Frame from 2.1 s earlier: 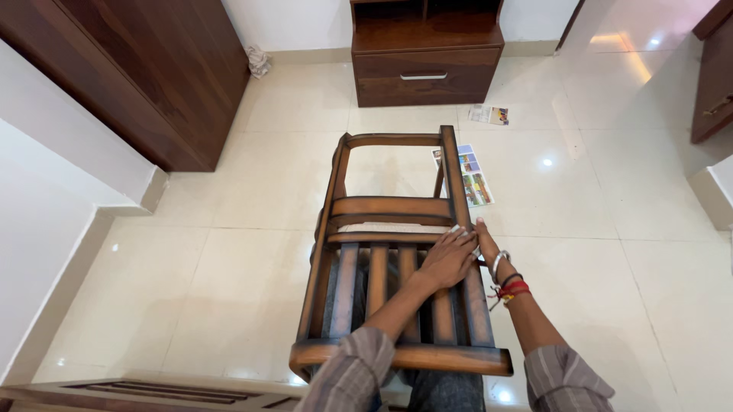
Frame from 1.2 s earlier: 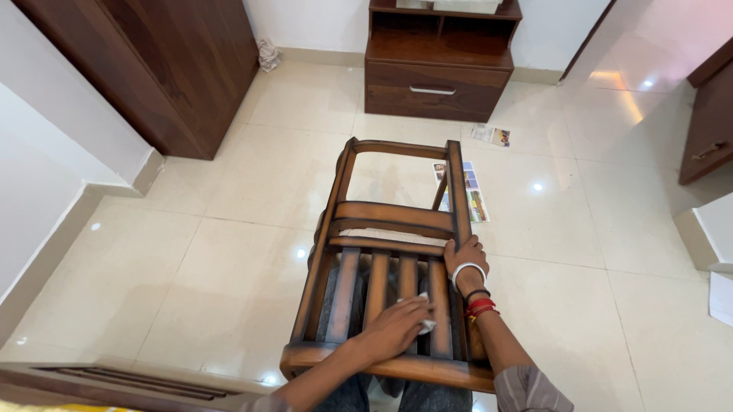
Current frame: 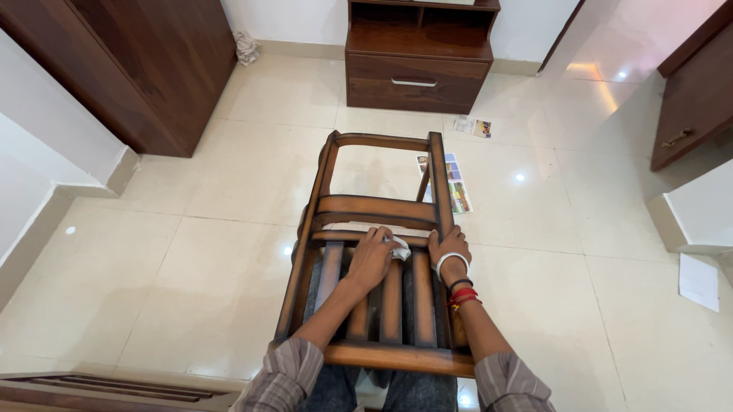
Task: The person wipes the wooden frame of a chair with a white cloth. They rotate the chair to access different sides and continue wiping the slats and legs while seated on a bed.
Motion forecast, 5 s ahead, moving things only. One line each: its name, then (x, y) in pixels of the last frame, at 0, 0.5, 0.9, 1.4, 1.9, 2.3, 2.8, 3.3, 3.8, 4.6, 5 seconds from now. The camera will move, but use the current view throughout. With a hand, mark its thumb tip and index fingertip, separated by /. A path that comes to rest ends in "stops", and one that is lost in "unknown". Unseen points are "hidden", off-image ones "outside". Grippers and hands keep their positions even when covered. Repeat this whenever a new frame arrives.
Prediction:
white cloth: (399, 247) (404, 259) (410, 331) (406, 288) (380, 254) (380, 308) (377, 303) (371, 253) (369, 258) (330, 268) (336, 255)
left hand: (389, 255)/(400, 247) (391, 268)/(404, 254) (389, 338)/(407, 332) (394, 298)/(406, 288) (366, 260)/(377, 252) (361, 307)/(375, 299) (360, 311)/(375, 299) (360, 259)/(367, 251) (354, 263)/(364, 254) (313, 275)/(323, 265) (323, 259)/(332, 250)

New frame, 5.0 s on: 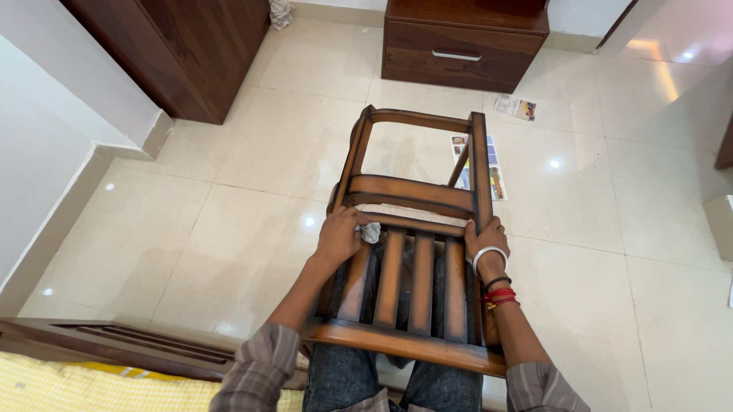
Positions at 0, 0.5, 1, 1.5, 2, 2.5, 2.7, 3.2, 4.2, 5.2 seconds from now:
white cloth: (369, 232) (368, 265) (353, 317) (405, 240) (411, 228) (427, 320) (444, 236) (452, 325) (495, 313) (483, 315)
left hand: (356, 235)/(366, 227) (353, 268)/(364, 255) (342, 320)/(355, 308) (393, 247)/(398, 230) (403, 234)/(408, 221) (416, 327)/(431, 311) (422, 243)/(441, 232) (431, 332)/(441, 326) (481, 315)/(497, 308) (487, 328)/(499, 302)
right hand: (470, 222)/(492, 224) (473, 219)/(495, 222) (470, 220)/(495, 222) (473, 220)/(495, 223) (474, 220)/(496, 223) (474, 220)/(497, 222) (475, 220)/(497, 222) (472, 219)/(496, 220) (497, 229)/(486, 234) (490, 307)/(487, 292)

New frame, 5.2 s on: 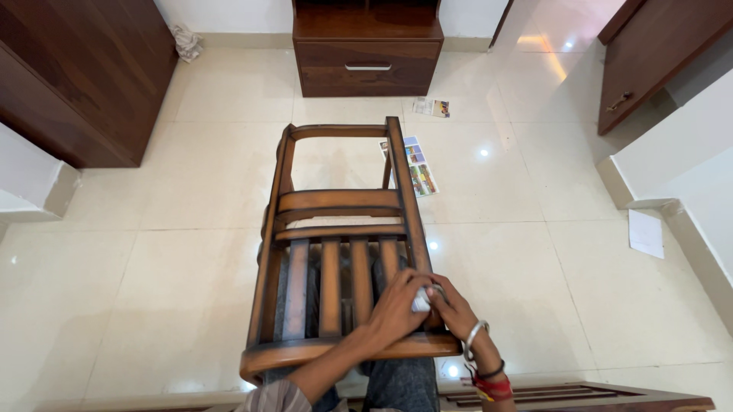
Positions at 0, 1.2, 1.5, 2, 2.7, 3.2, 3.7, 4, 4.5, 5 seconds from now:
white cloth: (423, 300) (409, 215) (327, 227) (257, 260) (323, 193) (353, 198) (256, 292) (270, 347) (375, 297) (458, 324)
left hand: (425, 310)/(430, 283) (331, 329)/(318, 305) (311, 316)/(290, 291) (289, 319)/(259, 296) (286, 313)/(266, 294) (275, 325)/(264, 296) (242, 324)/(236, 308) (239, 312)/(237, 297) (292, 321)/(273, 298) (335, 358)/(353, 331)
right hand: (430, 292)/(426, 279) (429, 218)/(421, 209) (352, 239)/(339, 222) (264, 269)/(258, 263) (336, 195)/(331, 193) (366, 207)/(363, 201) (261, 282)/(264, 280) (267, 337)/(265, 334) (377, 287)/(381, 279) (456, 324)/(454, 330)

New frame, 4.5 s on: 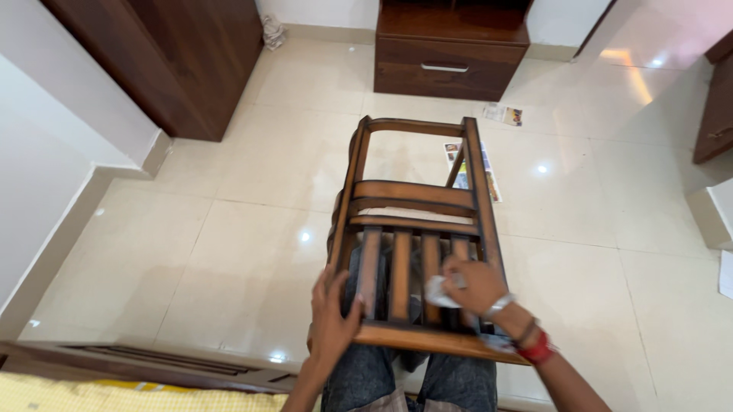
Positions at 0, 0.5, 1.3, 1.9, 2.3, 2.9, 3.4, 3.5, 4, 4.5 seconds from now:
wooden slatted chair with beige cushion: (413, 225) (417, 226) (436, 217) (445, 195) (440, 171) (450, 141) (442, 134) (442, 132) (456, 128) (447, 143)
white cloth: (441, 291) (519, 335) (576, 314) (598, 180) (604, 115) (522, 204) (487, 250) (482, 245) (514, 221) (564, 180)
left hand: (358, 298)/(343, 273) (396, 341)/(417, 318) (398, 317)/(429, 285) (440, 180)/(446, 144) (402, 129)/(403, 73) (373, 117)/(347, 103) (371, 113)/(357, 99) (364, 123)/(354, 110) (421, 145)/(376, 133) (453, 134)/(396, 151)
right hand: (445, 281)/(449, 275) (517, 334)/(512, 340) (583, 311)/(570, 320) (610, 172)/(597, 180) (624, 98)/(607, 107) (513, 192)/(525, 206) (484, 224)/(483, 237) (484, 221)/(478, 227) (503, 219)/(510, 206) (537, 173)/(542, 176)

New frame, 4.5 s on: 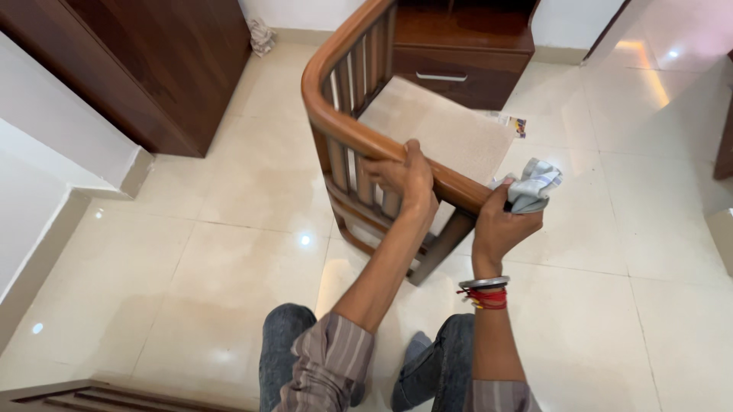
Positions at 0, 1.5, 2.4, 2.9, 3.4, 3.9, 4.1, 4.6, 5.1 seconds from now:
wooden slatted chair with beige cushion: (412, 149) (383, 228) (388, 223) (394, 218) (392, 248) (390, 232) (392, 228) (388, 237) (390, 238)
white cloth: (534, 185) (551, 329) (529, 335) (525, 357) outside (454, 273) (417, 267) (400, 314) (399, 311)
left hand: (418, 139)/(363, 158) (355, 351)/(359, 323) (355, 350)/(358, 319) (345, 349)/(353, 319) (344, 388)/(353, 358) (371, 378)/(358, 342) (378, 370)/(360, 342) (396, 347)/(384, 318) (395, 345)/(388, 314)
right hand: (506, 179)/(511, 182) (531, 317)/(534, 320) (515, 322)/(520, 322) (515, 342)/(524, 341) (511, 382)/(523, 391) (452, 281)/(450, 276) (413, 281)/(415, 263) (412, 333)/(407, 314) (403, 326)/(403, 316)

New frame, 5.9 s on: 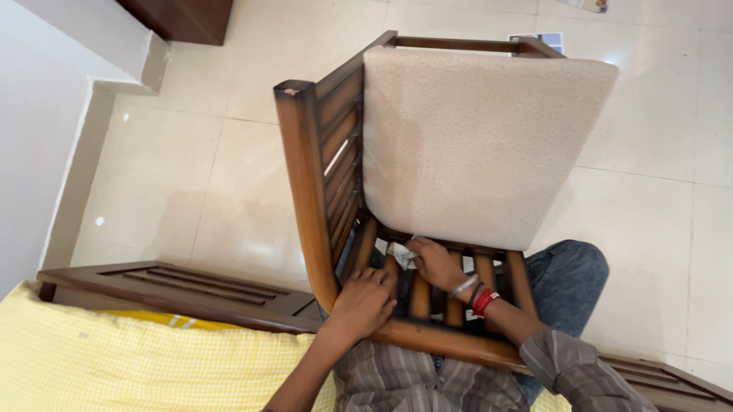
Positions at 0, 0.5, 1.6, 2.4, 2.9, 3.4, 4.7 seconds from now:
white cloth: (403, 254) (376, 246) (368, 235) (360, 293) (357, 299) (382, 285) (427, 308)
left hand: (394, 304)/(390, 285) (376, 293)/(388, 274) (334, 249)/(326, 226) (330, 251)/(326, 222) (331, 250)/(326, 221) (329, 250)/(328, 218) (381, 284)/(384, 263)
right hand: (417, 258)/(405, 246) (388, 247)/(378, 239) (379, 245)/(370, 222) (371, 298)/(358, 273) (365, 299)/(354, 269) (397, 288)/(378, 270) (432, 316)/(423, 307)

